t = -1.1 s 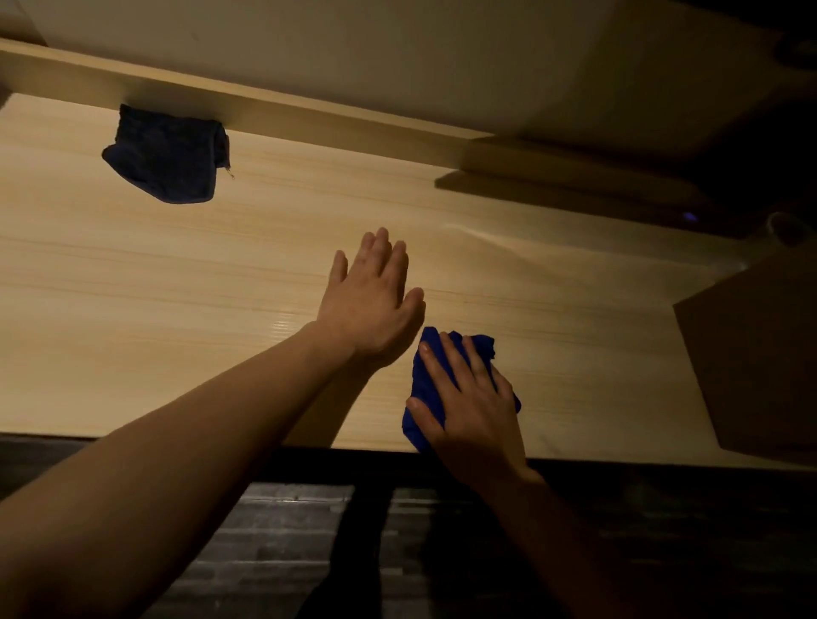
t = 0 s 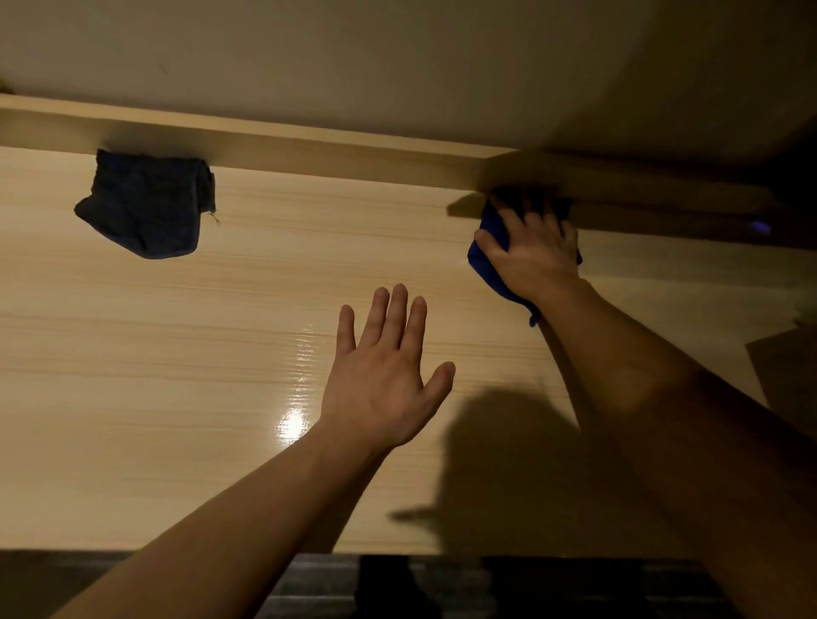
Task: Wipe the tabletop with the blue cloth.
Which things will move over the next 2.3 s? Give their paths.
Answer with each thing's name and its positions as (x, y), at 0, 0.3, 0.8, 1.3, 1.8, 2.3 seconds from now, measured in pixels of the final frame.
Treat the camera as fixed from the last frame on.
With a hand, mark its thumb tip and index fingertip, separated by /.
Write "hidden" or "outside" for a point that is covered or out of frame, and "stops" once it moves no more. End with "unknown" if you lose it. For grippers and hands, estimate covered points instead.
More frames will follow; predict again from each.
bright blue cloth: (518, 249) (527, 273) (550, 408) (559, 496) outside outside
left hand: (449, 357)/(418, 291) (449, 356)/(418, 291) (452, 357)/(418, 292) (451, 360)/(418, 294) (327, 527)/(415, 546) outside
right hand: (479, 231)/(495, 197) (482, 263)/(498, 223) (500, 400)/(514, 340) (518, 498)/(524, 443) outside/(367, 513) outside

